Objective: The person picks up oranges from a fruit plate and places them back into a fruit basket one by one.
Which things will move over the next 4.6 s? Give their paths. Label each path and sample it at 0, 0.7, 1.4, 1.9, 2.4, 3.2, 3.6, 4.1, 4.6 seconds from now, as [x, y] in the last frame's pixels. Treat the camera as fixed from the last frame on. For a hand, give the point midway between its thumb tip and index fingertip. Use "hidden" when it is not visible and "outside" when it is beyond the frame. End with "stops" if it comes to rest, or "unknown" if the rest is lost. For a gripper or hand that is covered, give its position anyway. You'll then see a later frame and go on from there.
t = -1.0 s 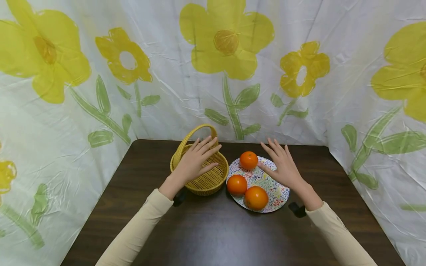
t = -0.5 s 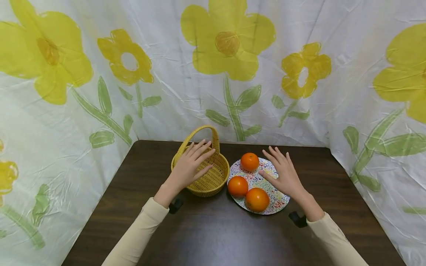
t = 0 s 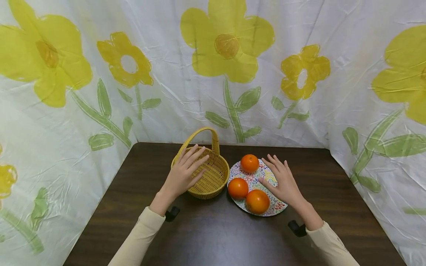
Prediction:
large orange: [257, 202] [257, 202] [257, 202] [257, 202] [257, 202] [257, 201] [259, 196] [260, 189] [257, 184]
left hand: [205, 163] [188, 163] [179, 169] [179, 172] [181, 178] stops
right hand: [258, 170] [256, 177] [257, 185] [255, 190] [254, 195] [253, 198] [254, 194] [255, 188] [252, 182]

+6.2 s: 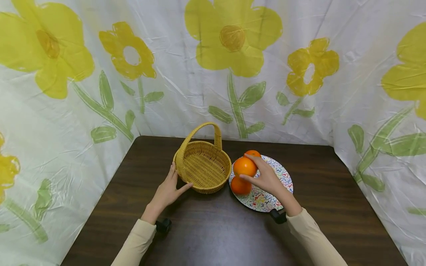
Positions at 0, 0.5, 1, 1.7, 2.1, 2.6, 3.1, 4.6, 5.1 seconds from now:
large orange: [245, 168] [241, 166] [236, 166] [232, 163] [231, 162] [226, 160] [223, 157] [217, 155] [216, 157]
right hand: [240, 166] [235, 164] [231, 164] [227, 162] [225, 161] [220, 159] [217, 157] [210, 154] [208, 156]

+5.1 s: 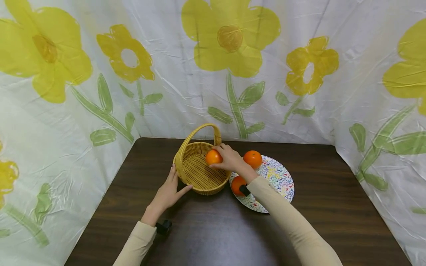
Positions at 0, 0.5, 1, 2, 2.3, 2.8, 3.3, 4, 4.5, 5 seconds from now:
large orange: [215, 158] [214, 158] [213, 158] [203, 159] stops
right hand: [208, 157] [207, 157] [206, 157] [205, 156] [206, 156] [208, 156] [210, 156] [217, 157] [222, 160] [230, 160]

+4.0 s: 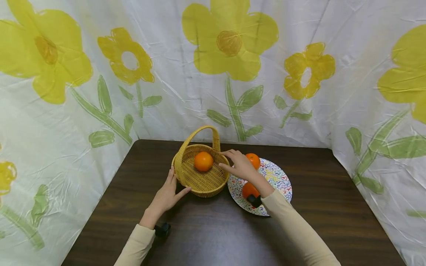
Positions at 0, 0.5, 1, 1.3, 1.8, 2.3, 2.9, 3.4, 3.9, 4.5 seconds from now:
right hand: [216, 159] [221, 162] [229, 162] [231, 163] [236, 165] [241, 171] [242, 179] [242, 184] [243, 186] [243, 189]

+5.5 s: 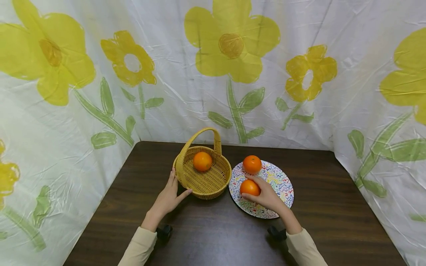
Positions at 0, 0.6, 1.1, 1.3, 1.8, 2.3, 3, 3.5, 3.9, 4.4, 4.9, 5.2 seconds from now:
medium orange: [250, 190] [247, 184] [243, 178] [241, 176] [235, 173] [232, 172] [226, 170] [223, 169] [220, 169] [218, 170] stops
right hand: [241, 186] [238, 181] [234, 175] [231, 173] [226, 171] [222, 170] [216, 167] [214, 167] [211, 167] [209, 169] [207, 172] [206, 173]

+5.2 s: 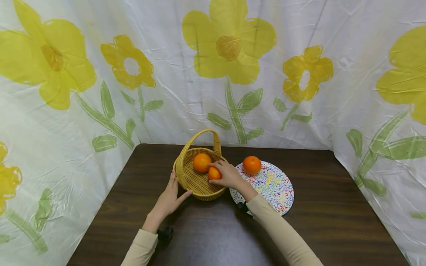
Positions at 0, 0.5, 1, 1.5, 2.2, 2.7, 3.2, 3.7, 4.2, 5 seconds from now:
right hand: [206, 174] [207, 174] [210, 170] [216, 168] [224, 165] [233, 165] [241, 163] [245, 161] stops

